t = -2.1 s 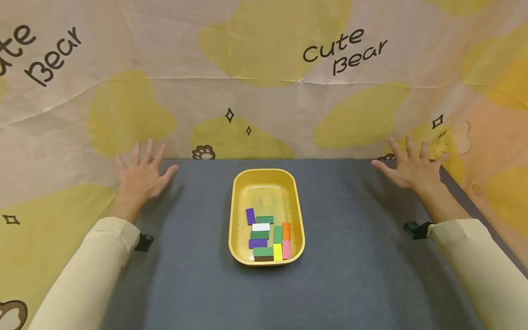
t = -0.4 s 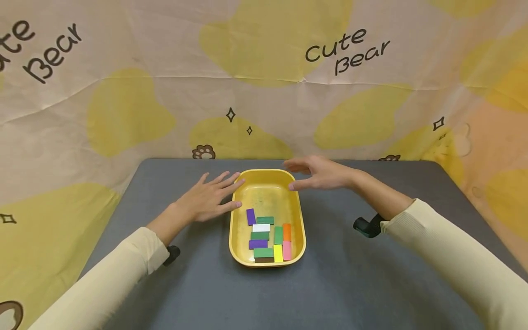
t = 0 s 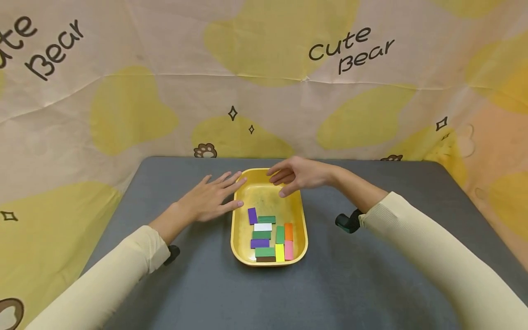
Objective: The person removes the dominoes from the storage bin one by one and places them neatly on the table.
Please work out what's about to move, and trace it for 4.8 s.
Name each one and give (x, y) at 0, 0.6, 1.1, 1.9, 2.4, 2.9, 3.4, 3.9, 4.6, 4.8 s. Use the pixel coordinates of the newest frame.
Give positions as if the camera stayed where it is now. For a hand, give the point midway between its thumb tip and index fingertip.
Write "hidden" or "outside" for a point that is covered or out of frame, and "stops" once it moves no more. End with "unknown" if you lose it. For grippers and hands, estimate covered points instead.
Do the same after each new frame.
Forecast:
purple domino: (252, 215) (252, 215) (252, 215) (252, 215) (255, 215) (257, 215) (266, 195) (290, 174) (313, 172) (314, 174)
right hand: (270, 185) (260, 198) (253, 201) (247, 207) (248, 206) (254, 209) (265, 190) (291, 169) (316, 170) (318, 172)

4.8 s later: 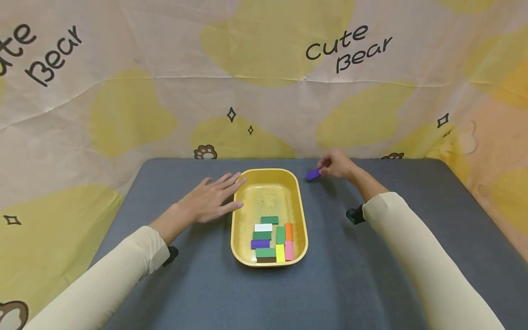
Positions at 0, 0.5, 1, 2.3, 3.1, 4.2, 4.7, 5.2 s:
right hand: (317, 171) (322, 175) (322, 176) (313, 162) (267, 184) (258, 213) (256, 216) (258, 219)

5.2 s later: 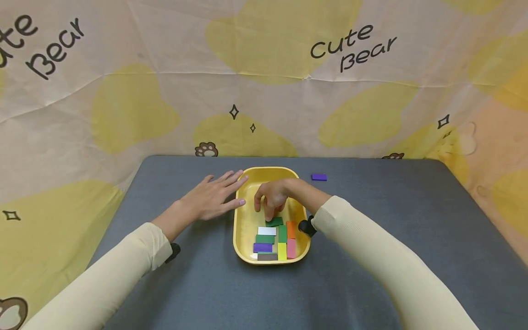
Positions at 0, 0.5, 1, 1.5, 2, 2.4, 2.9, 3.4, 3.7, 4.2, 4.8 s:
green domino: (274, 222) (276, 222) (278, 222) (277, 204) (288, 187) (303, 181) (322, 174) (330, 167) (333, 168) (337, 175) (337, 177)
right hand: (260, 217) (260, 218) (266, 221) (266, 202) (277, 184) (294, 176) (318, 170) (332, 165) (335, 166) (338, 173) (339, 175)

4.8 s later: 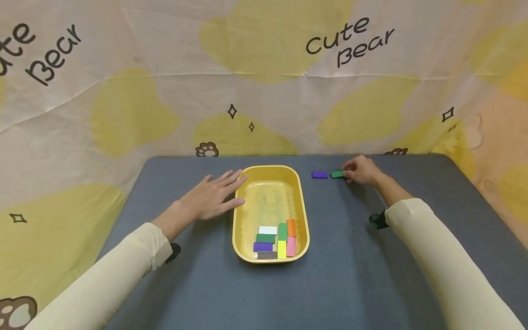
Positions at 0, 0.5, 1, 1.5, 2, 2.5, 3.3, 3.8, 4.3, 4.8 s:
right hand: (340, 172) (343, 172) (344, 172) (343, 172) (331, 161) (293, 167) (279, 211) (277, 218) (279, 220) (278, 223)

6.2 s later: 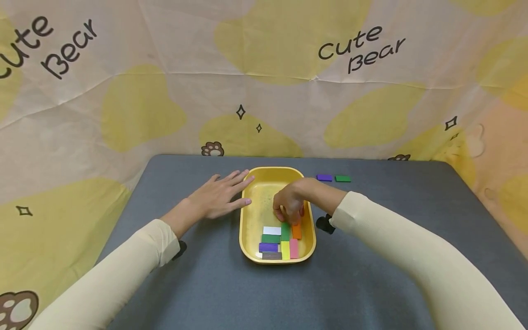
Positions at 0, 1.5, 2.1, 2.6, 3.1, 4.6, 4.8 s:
orange domino: (296, 231) (318, 176) (325, 184) (327, 185) stops
right hand: (289, 223) (317, 174) (324, 180) (328, 183) (327, 183) (296, 178) (285, 188)

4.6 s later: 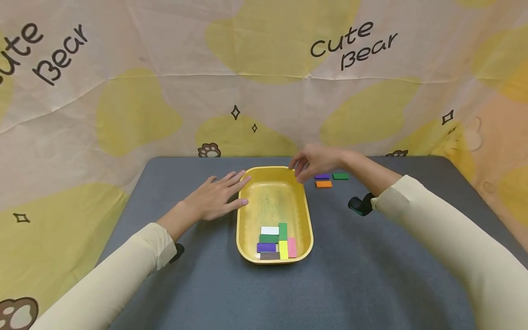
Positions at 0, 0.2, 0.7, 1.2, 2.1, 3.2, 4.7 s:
green domino: (283, 231) (283, 231) (283, 231) (283, 231) (283, 231) (282, 232) (317, 181)
right hand: (291, 176) (281, 187) (277, 208) (275, 218) (270, 221) (277, 225) (317, 176)

